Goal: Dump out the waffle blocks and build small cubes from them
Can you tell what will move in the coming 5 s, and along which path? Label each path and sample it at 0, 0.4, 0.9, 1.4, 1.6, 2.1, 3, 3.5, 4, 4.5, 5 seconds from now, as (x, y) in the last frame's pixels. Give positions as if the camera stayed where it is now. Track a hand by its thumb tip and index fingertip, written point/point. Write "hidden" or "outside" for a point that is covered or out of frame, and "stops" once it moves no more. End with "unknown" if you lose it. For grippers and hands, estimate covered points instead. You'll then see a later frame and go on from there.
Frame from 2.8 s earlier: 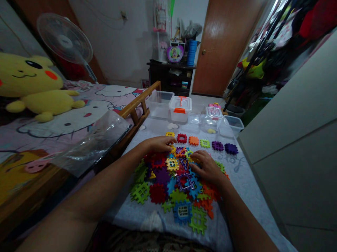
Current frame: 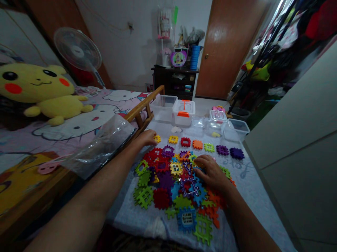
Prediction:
yellow waffle block: (157, 139) (159, 138) (174, 137) stops
left hand: (156, 144)/(156, 139) (159, 142)/(158, 138) (174, 144)/(175, 136) (171, 143)/(173, 136) (164, 147)/(167, 147) (165, 150)/(168, 147) (163, 151)/(167, 151) (164, 150)/(167, 150) (160, 155)/(168, 154) (164, 156)/(176, 152) (164, 159)/(176, 153)

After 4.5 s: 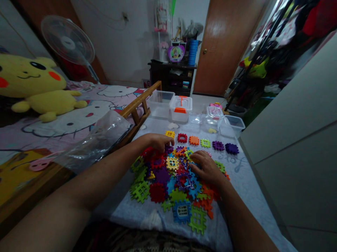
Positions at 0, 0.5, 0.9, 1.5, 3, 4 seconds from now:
purple waffle block: (168, 149) (170, 149) (174, 149) (188, 160) (190, 156) (193, 155)
left hand: (161, 152)/(172, 148) (161, 154)/(173, 149) (166, 155)/(176, 146) (186, 167)/(195, 147) (193, 165)/(192, 149) (192, 158)/(192, 152)
right hand: (189, 165)/(188, 161) (190, 164)/(189, 160) (191, 163)/(190, 158) (189, 166)/(190, 153) (191, 164)/(192, 151) (190, 163)/(190, 149)

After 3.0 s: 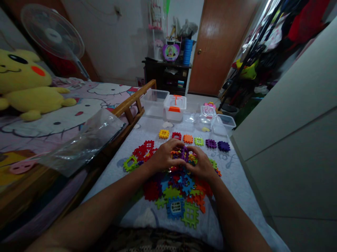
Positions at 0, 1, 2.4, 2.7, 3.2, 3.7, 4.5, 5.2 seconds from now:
purple waffle block: (184, 154) (186, 153) (211, 142) stops
red frame waffle block: hidden hidden (156, 152) (156, 152) (156, 152) (156, 152) (156, 151) (157, 139)
left hand: (186, 162)/(185, 147) (185, 155)/(186, 150) (144, 141)/(142, 140) (144, 141)/(142, 140) (144, 142)/(143, 141) (144, 143)/(143, 141) (157, 156)/(158, 153) (155, 135)/(158, 135)
right hand: (185, 162)/(185, 149) (184, 161)/(184, 147) (211, 147)/(211, 139) (210, 146)/(211, 135) (179, 150)/(174, 146) (187, 151)/(182, 145) (204, 155)/(203, 151) (204, 155)/(203, 151)

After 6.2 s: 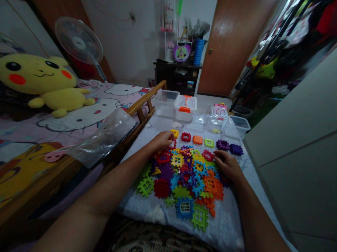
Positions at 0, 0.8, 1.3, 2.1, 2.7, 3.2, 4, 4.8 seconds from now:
red window waffle block: hidden (159, 143) (159, 140) (157, 141) (171, 143) (169, 145) (170, 144) (175, 139)
left hand: (170, 142)/(174, 140) (157, 149)/(160, 142) (158, 142)/(159, 139) (155, 147)/(160, 140) (168, 147)/(177, 140) (168, 150)/(171, 138) (167, 149)/(172, 142) (172, 145)/(176, 139)

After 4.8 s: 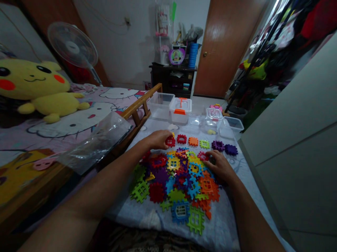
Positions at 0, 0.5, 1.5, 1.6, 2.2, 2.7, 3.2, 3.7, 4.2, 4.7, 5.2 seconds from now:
red window waffle block: (170, 141) (174, 140) (182, 138) stops
green window waffle block: hidden hidden hidden hidden hidden hidden hidden hidden (216, 167) (217, 158) (218, 161)
right hand: (204, 160)/(204, 155) (204, 160)/(205, 156) (206, 159)/(206, 154) (205, 159)/(206, 153) (205, 158)/(206, 153) (201, 161)/(199, 158) (198, 163)/(195, 156) (219, 156)/(215, 153) (216, 173)/(214, 163) (215, 164)/(214, 153) (214, 163)/(213, 157)

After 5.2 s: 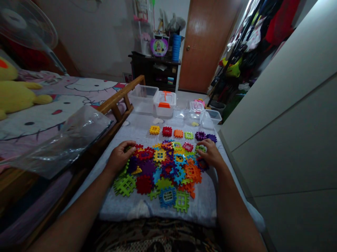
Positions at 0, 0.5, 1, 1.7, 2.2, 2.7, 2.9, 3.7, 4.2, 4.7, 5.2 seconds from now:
light green frame waffle block: (177, 146) (180, 145) (191, 143) (188, 146) (187, 147) (187, 147) (187, 147) hidden hidden hidden hidden
blue window waffle block: (167, 197) (167, 197) (167, 197) (167, 197) (170, 197) (167, 182) (164, 178) (165, 182) (157, 167) (162, 152) (167, 153)
blue round-window waffle block: (180, 158) (180, 158) (180, 158) (180, 158) (180, 158) (178, 151) (177, 150) (178, 156) (165, 156) (176, 150) (173, 151)
left hand: (136, 148)/(136, 145) (136, 148)/(136, 146) (136, 148)/(136, 146) (157, 188)/(162, 170) (170, 209)/(179, 183) (167, 190)/(173, 171) (164, 186)/(169, 168) (164, 193)/(166, 175) (157, 175)/(159, 160) (164, 157)/(166, 148) (175, 158)/(174, 141)
right hand: (197, 151)/(196, 147) (179, 151)/(177, 140) (190, 148)/(190, 138) (188, 152)/(187, 144) (181, 219)/(182, 171) (186, 194)/(181, 167) (187, 192)/(182, 168) (175, 166)/(172, 150) (173, 151)/(173, 143) (173, 156)/(173, 140) (174, 150)/(173, 153)

